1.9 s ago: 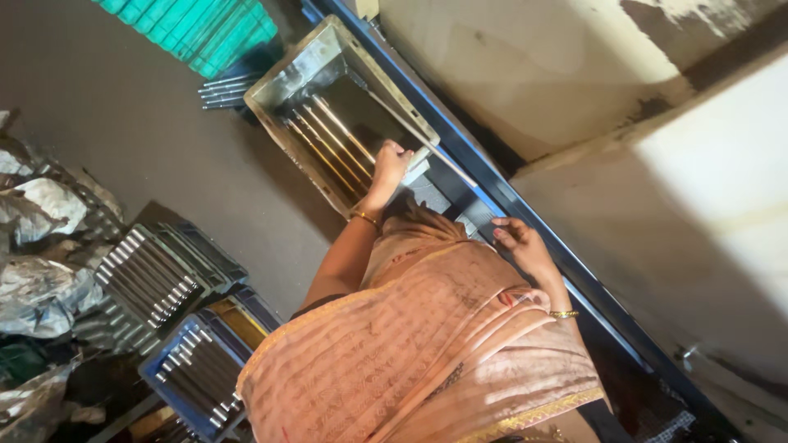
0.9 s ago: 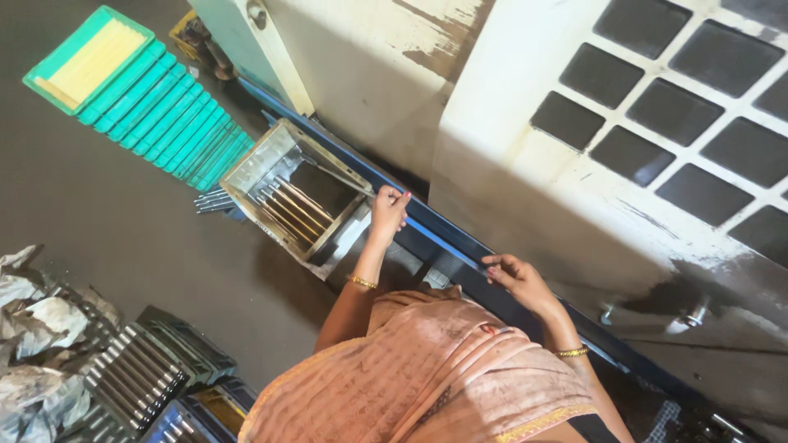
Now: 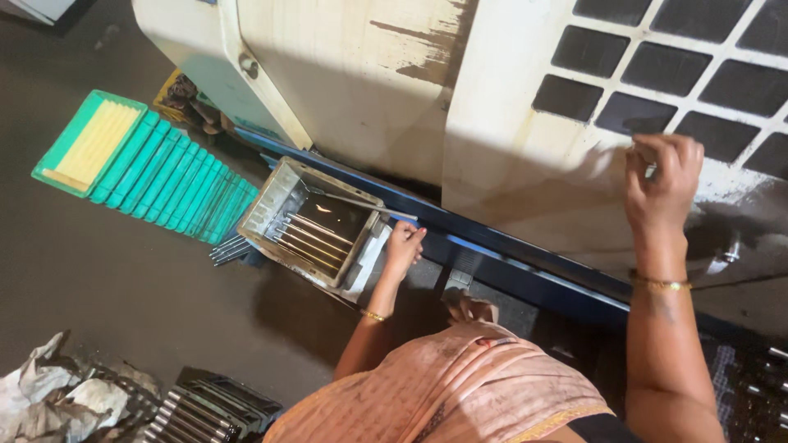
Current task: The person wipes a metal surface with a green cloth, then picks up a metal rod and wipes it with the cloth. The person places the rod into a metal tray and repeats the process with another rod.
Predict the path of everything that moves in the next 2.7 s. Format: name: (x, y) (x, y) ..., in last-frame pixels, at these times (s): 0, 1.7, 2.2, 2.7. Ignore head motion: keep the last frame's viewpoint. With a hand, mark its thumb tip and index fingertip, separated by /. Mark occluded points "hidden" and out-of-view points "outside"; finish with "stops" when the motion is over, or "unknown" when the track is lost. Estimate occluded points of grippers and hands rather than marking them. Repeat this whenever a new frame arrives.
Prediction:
left hand: (426, 227)/(417, 230) (535, 284)/(528, 282) unknown
right hand: (631, 158)/(638, 152) (625, 193)/(621, 181) unknown

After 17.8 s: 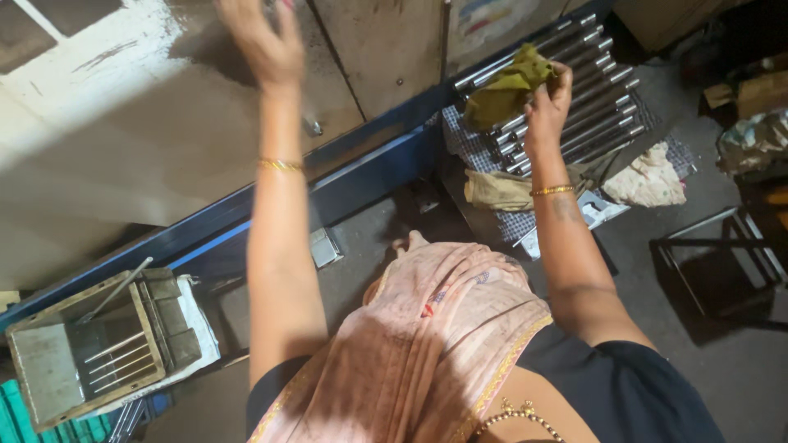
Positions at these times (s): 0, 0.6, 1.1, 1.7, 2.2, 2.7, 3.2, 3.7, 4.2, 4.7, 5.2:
green cloth: (507, 89) (500, 124) (477, 170) (453, 205) (447, 192) (432, 185) (426, 154) (425, 141) (376, 128) (320, 140) (264, 67)
cream sliding machine door with handle: (160, 105) (160, 105) (196, 153) (193, 134) (160, 172) (103, 213) (40, 238) (5, 237) outside outside outside
left hand: (287, 0)/outside (360, 135)/(348, 114) (305, 80)/(307, 91) (278, 70)/(294, 93) (209, 103)/(232, 120) (131, 142)/(157, 157) (77, 178)/(110, 186) (67, 195)/(98, 203) (74, 195)/(105, 203) (77, 196)/(99, 199) (91, 200)/(108, 204)
right hand: (535, 77)/(544, 57) (490, 100)/(473, 90) (476, 149)/(454, 146) (458, 169)/(431, 181) (450, 162)/(427, 176) (435, 149)/(414, 162) (436, 125)/(412, 135) (432, 112)/(408, 120) (380, 97)/(360, 108) (322, 108)/(308, 122) (254, 40)/(244, 57)

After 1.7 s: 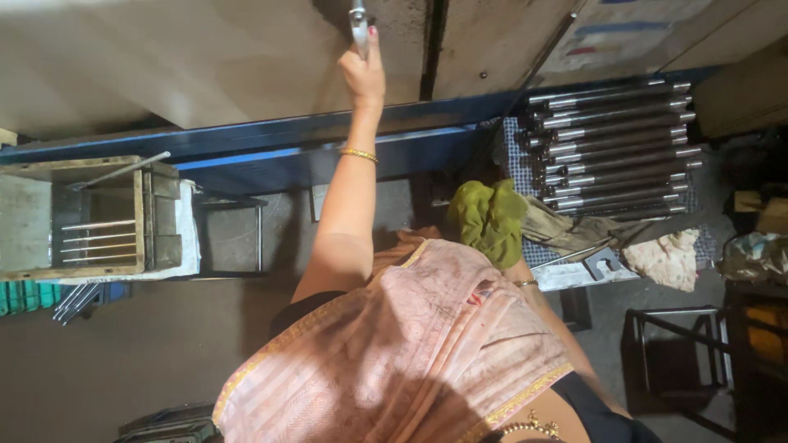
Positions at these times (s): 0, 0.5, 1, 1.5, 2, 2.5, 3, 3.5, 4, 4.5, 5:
green cloth: (489, 219) (487, 204) (474, 191) (482, 160) (489, 148) (446, 116) (384, 105) (356, 9) outside stops
cream sliding machine door with handle: (271, 52) (220, 76) (149, 96) (82, 98) (47, 86) (48, 72) (55, 73) (38, 54) (32, 59) (31, 74) (39, 89)
left hand: (375, 19)/(378, 48) (293, 24)/(306, 51) (200, 34)/(217, 59) (132, 48)/(159, 69) (113, 61)/(139, 80) (120, 64)/(146, 84) (123, 66)/(142, 77) (134, 75)/(149, 85) (134, 82)/(154, 94) (129, 85)/(154, 100) (130, 93)/(144, 97)
right hand: (508, 187)/(477, 188) (502, 177)/(473, 181) (492, 159)/(465, 163) (504, 136)/(476, 136) (509, 123)/(480, 120) (464, 87)/(438, 90) (400, 74)/(379, 83) outside outside outside outside

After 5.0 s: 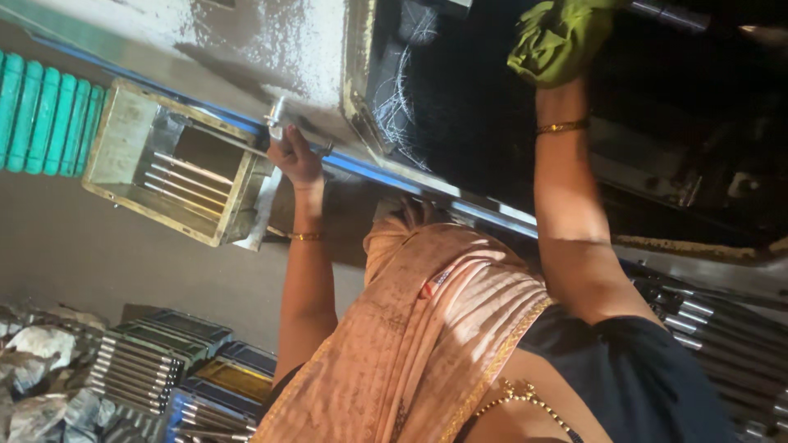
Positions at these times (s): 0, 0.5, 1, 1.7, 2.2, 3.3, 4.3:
green cloth: (558, 41) (565, 78) (495, 175) (554, 376) outside outside outside
machined steel rod: (616, 6) (564, 29) (498, 159) (550, 357) outside outside outside
cream sliding machine door with handle: (197, 55) (197, 47) (188, 36) (205, 64) (237, 83) stops
left hand: (287, 122)/(297, 123) (289, 116)/(298, 123) (280, 103)/(288, 111) (258, 92)/(268, 92) (282, 121)/(245, 115) (680, 407)/(679, 417) outside
right hand: outside (613, 23)/(584, 25) (518, 132)/(496, 141) (587, 359)/(573, 345) outside outside outside

